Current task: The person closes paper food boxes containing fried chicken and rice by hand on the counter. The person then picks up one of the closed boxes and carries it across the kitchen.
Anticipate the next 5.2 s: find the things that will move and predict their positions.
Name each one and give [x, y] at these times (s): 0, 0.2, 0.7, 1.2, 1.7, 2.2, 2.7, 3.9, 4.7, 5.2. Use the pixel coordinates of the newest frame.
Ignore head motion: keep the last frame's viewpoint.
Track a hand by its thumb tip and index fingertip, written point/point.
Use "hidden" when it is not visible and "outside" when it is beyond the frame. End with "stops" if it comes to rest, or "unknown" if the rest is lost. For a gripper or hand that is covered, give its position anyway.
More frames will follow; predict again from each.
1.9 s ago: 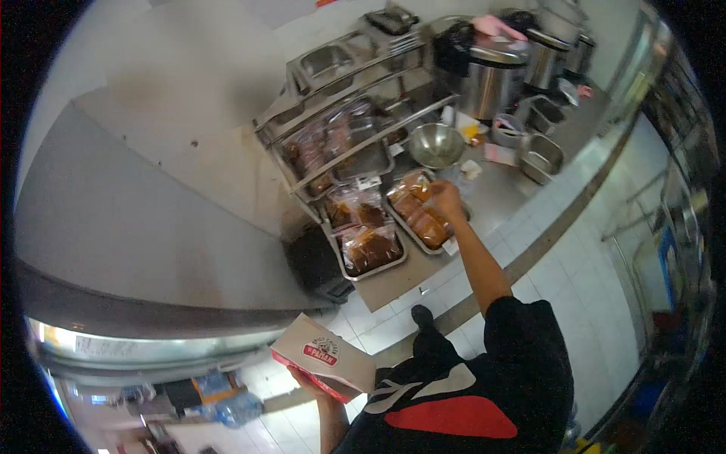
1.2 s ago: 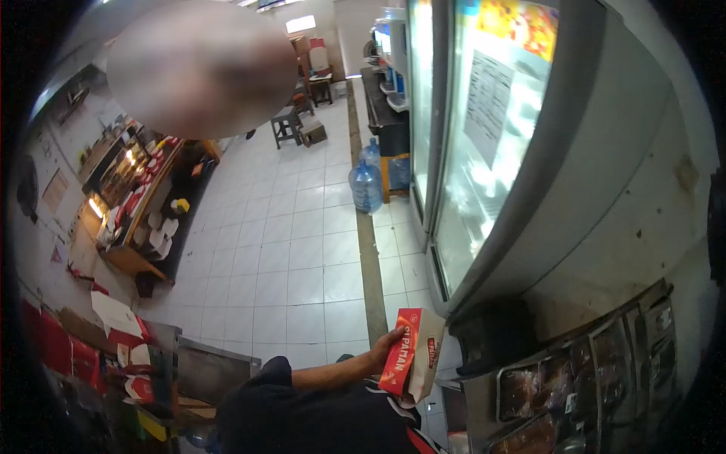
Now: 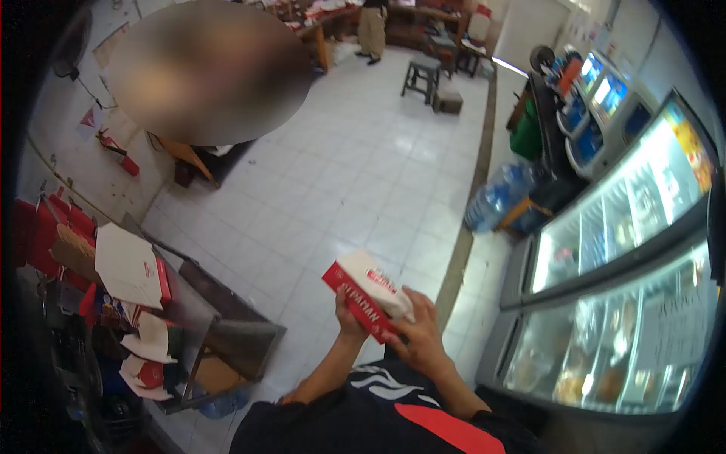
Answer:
red and white paper food box: [366, 295] [359, 223] [321, 117] [313, 55] [313, 26] [321, 17] [317, 11] [308, 25] stops
left hand: [337, 287]/[361, 272] [322, 224]/[344, 211] [300, 121]/[311, 113] [298, 58]/[310, 55] [302, 30]/[311, 29] [313, 18]/[321, 17] [310, 13]/[317, 12] [304, 23]/[301, 26] stops
right hand: [386, 335]/[389, 319] [395, 248]/[394, 229] [334, 137]/[330, 114] [320, 63]/[315, 53] [322, 27]/[316, 22] [326, 21]/[321, 13] [321, 13]/[319, 8] [315, 23]/[316, 22] [310, 20]/[313, 21] [309, 20]/[312, 20]

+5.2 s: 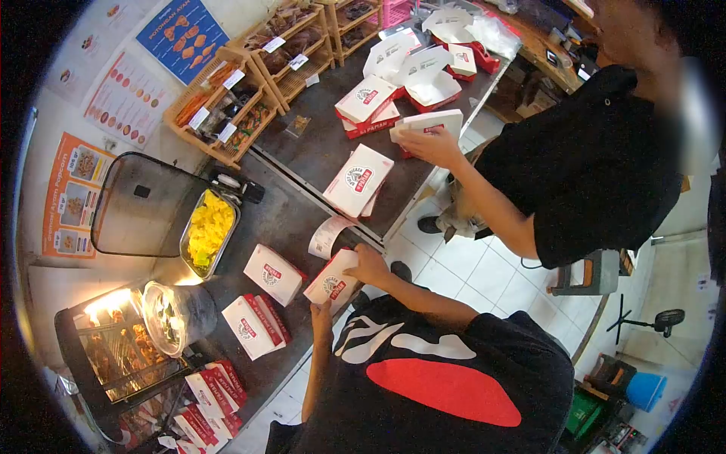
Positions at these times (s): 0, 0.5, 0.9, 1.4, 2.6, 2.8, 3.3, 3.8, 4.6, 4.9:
left hand: [328, 300]/[323, 296] [325, 300]/[321, 295] [329, 300]/[321, 295] [333, 299]/[323, 296] [310, 311]/[317, 305] [317, 311]/[321, 310] [320, 305]/[319, 308] [324, 304]/[319, 305] [339, 301]/[307, 296] [342, 304]/[327, 286]
right hand: [345, 273]/[357, 251] [355, 265]/[360, 255] [354, 273]/[360, 259] [354, 274]/[362, 255] [343, 305]/[346, 278] [345, 293]/[348, 267] [353, 273]/[359, 255] [354, 270]/[357, 260] [347, 263]/[346, 240] [358, 287]/[341, 267]

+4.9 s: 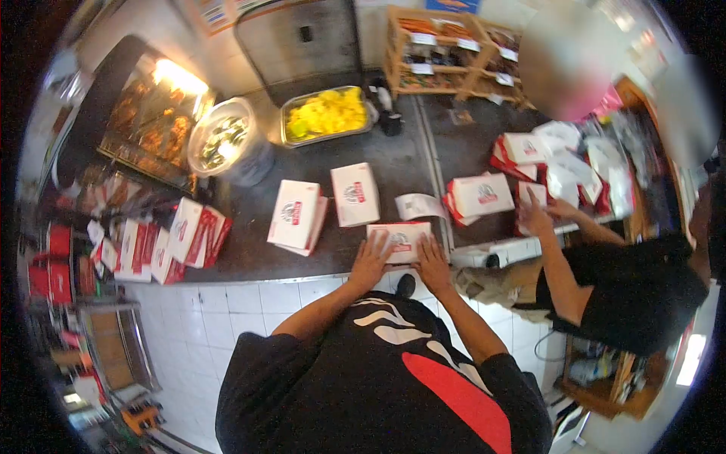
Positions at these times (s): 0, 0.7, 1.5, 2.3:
left hand: [388, 267]/[395, 243] [387, 255]/[390, 236] [332, 379]/[326, 380] outside
right hand: [413, 266]/[420, 240] [407, 277]/[411, 264] [361, 383]/[370, 382] [270, 398]/[277, 393]

